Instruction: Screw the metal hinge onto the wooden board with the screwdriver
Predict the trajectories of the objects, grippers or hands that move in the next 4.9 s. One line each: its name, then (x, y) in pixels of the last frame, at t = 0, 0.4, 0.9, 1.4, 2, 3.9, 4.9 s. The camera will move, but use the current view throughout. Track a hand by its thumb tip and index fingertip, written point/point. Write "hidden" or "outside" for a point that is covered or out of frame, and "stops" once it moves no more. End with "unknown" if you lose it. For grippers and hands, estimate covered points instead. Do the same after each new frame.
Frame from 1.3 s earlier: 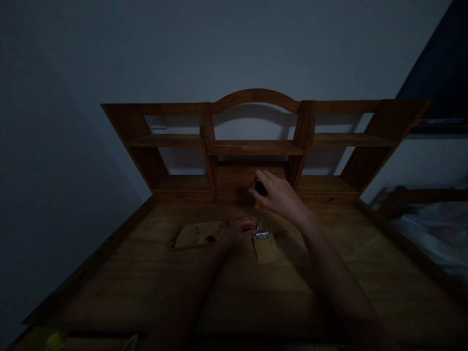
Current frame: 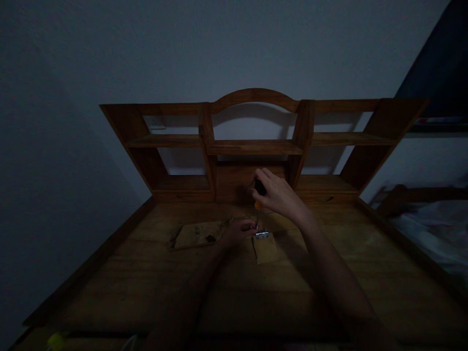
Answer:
black and yellow screwdriver: (258, 202) (256, 202) (255, 202) (259, 199) (268, 193) (287, 190) (275, 202)
left hand: (258, 231)/(258, 230) (258, 231)/(259, 231) (256, 230)/(257, 231) (258, 231)/(256, 229) (260, 230)/(259, 230) (211, 212)/(211, 209) (266, 231)/(267, 231)
right hand: (256, 190)/(254, 183) (255, 193)/(251, 181) (256, 192)/(250, 179) (261, 188)/(256, 176) (271, 181)/(267, 169) (286, 179)/(284, 165) (272, 190)/(275, 183)

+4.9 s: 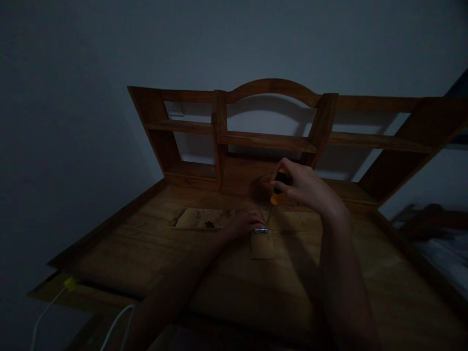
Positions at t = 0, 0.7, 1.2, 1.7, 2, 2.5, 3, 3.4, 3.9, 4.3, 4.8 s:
right hand: (275, 183)/(279, 176) (270, 181)/(278, 173) (263, 181)/(270, 172) (262, 187)/(265, 180) (265, 186)/(267, 179) (266, 186)/(266, 179) (268, 188)/(265, 178) (266, 187)/(261, 171) (266, 183)/(266, 177) (268, 182)/(267, 175) (268, 186)/(265, 177)

